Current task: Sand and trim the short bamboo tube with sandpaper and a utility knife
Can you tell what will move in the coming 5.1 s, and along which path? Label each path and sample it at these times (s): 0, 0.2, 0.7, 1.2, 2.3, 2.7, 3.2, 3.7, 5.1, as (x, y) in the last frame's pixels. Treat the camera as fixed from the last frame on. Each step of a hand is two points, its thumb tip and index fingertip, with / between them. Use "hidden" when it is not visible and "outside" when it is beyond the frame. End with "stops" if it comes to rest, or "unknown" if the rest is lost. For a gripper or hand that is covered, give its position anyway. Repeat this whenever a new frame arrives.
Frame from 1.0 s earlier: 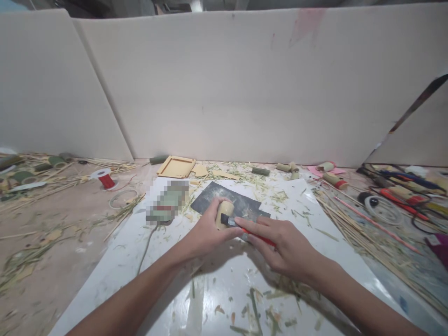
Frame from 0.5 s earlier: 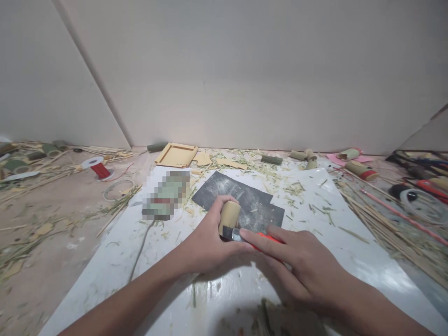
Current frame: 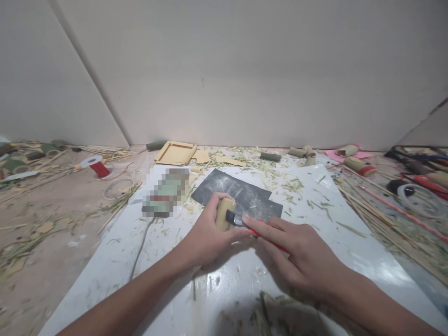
short pale bamboo tube: (225, 214) (228, 217) (229, 218) (227, 219) stops
left hand: (251, 231)/(235, 207) (255, 248)/(239, 201) (256, 246)/(239, 208) (254, 234)/(237, 211) (256, 242)/(237, 213) (256, 241)/(238, 213) (256, 242)/(236, 216) (256, 241)/(236, 212) (256, 244)/(239, 216)
right hand: (263, 241)/(241, 221) (261, 251)/(237, 231) (268, 250)/(240, 233) (266, 243)/(243, 223) (268, 248)/(242, 229) (268, 248)/(242, 229) (270, 248)/(242, 229) (267, 247)/(241, 228) (270, 249)/(243, 233)

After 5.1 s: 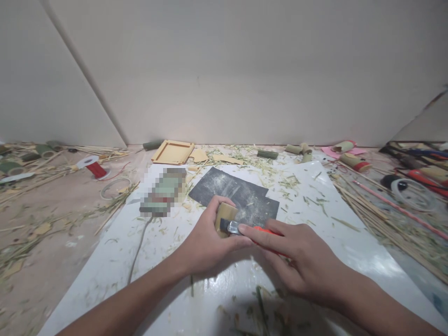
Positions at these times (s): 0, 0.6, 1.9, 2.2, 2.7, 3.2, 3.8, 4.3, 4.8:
orange-red utility knife: (265, 234) (263, 229) (263, 231) (262, 232) (263, 232) (271, 222) (266, 232) (265, 229) (274, 219)
left hand: (251, 240)/(235, 213) (249, 229)/(230, 211) (250, 231)/(231, 212) (248, 224)/(229, 212) (248, 231)/(232, 216) (250, 229)/(232, 214) (248, 229)/(233, 214) (248, 227)/(233, 216) (226, 198)/(233, 212)
right hand: (266, 245)/(239, 230) (264, 240)/(239, 220) (263, 241)/(239, 222) (261, 235)/(241, 216) (265, 241)/(240, 223) (268, 230)/(248, 209) (266, 240)/(243, 225) (267, 241)/(243, 223) (271, 222)/(253, 203)

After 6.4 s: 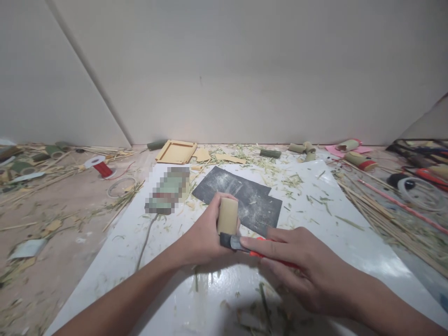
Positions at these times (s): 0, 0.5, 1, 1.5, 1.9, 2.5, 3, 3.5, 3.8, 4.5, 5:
short pale bamboo tube: (227, 217) (230, 221) (227, 217) (228, 218) (229, 218) (230, 220) (230, 220) (236, 233) (230, 223) (234, 237) (225, 212)
orange-red utility knife: (265, 249) (267, 245) (265, 250) (266, 249) (267, 245) (269, 244) (268, 249) (295, 202) (268, 242) (297, 208) (276, 234)
left hand: (255, 252)/(239, 209) (255, 258)/(240, 216) (257, 251)/(239, 212) (253, 255)/(238, 215) (239, 253)/(240, 214) (249, 251)/(239, 217) (257, 260)/(239, 215) (246, 258)/(247, 224) (244, 251)/(240, 218) (244, 260)/(247, 224) (246, 237)/(239, 204)
right hand: (264, 257)/(240, 246) (266, 255)/(242, 241) (266, 258)/(240, 246) (268, 257)/(242, 246) (270, 256)/(243, 242) (271, 252)/(244, 236) (268, 258)/(242, 246) (291, 213)/(271, 195) (269, 253)/(243, 238) (294, 217)/(272, 199) (278, 239)/(253, 221)

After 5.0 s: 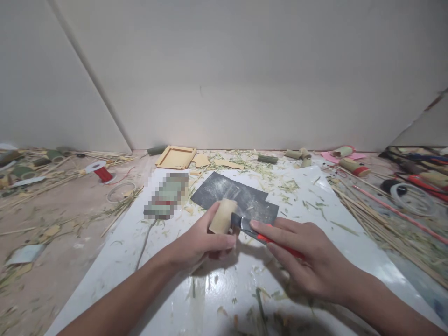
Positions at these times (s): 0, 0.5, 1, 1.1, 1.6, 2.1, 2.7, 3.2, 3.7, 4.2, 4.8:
short pale bamboo tube: (223, 217) (229, 229) (227, 225) (227, 224) (229, 231) (226, 222) (227, 223) (230, 226) (226, 224) (227, 226) (224, 227)
orange-red utility knife: (272, 239) (268, 246) (263, 252) (263, 251) (291, 210) (262, 251) (264, 250) (282, 227) (263, 253) (264, 253) (274, 232)
left hand: (242, 242)/(236, 209) (245, 257)/(241, 211) (242, 257)/(238, 217) (244, 257)/(238, 218) (242, 250)/(239, 218) (249, 252)/(238, 212) (247, 245)/(238, 214) (247, 252)/(240, 212) (245, 252)/(236, 215) (250, 259)/(236, 217) (237, 246)/(236, 216)
right hand: (273, 244)/(250, 226) (267, 252)/(243, 236) (262, 261)/(238, 248) (264, 261)/(239, 247) (287, 223)/(266, 203) (261, 261)/(237, 247) (264, 262)/(238, 246) (283, 229)/(262, 210) (262, 262)/(237, 248) (266, 262)/(238, 250) (274, 236)/(253, 216)

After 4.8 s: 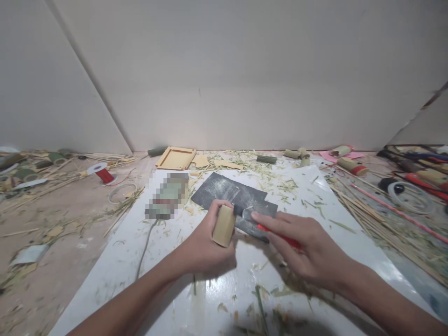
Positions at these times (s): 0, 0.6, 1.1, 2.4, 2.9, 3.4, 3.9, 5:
orange-red utility knife: (272, 230) (262, 250) (280, 218) (263, 244) (262, 249) (262, 244) (265, 237) (286, 201)
left hand: (236, 244)/(235, 215) (246, 252)/(234, 215) (233, 246)/(234, 215) (233, 241)/(232, 213) (239, 247)/(233, 216) (234, 242)/(232, 214) (231, 243)/(233, 217) (234, 236)/(229, 211)
right hand: (272, 233)/(251, 215) (261, 260)/(235, 247) (282, 222)/(261, 204) (263, 253)/(239, 238) (263, 260)/(235, 246) (263, 251)/(239, 233) (267, 244)/(244, 228) (283, 198)/(275, 187)

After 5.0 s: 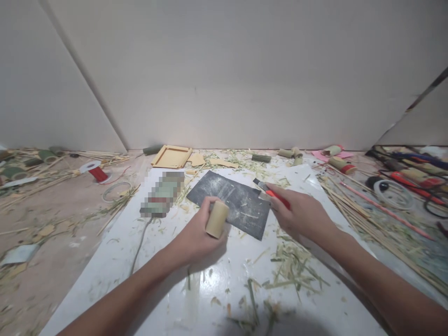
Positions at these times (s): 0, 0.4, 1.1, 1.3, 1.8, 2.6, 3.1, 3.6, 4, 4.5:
short pale bamboo tube: (217, 219) (223, 189) (227, 184) (225, 191) (226, 191) (228, 190) (229, 184) (226, 183) (235, 187) (230, 185)
orange-red utility knife: (279, 198) (282, 196) (288, 192) stops
left hand: (227, 232)/(223, 208) (239, 204)/(238, 173) (222, 210)/(221, 178) (223, 211)/(219, 178) unknown
right hand: (275, 195)/(268, 185) (248, 187)/(241, 175) (227, 190)/(225, 190) (227, 190)/(227, 193) (229, 188)/(230, 190) (235, 199)/(225, 188) (231, 194)/(226, 184) (230, 192)/(224, 185) (239, 193)/(231, 184) (232, 194)/(227, 190)

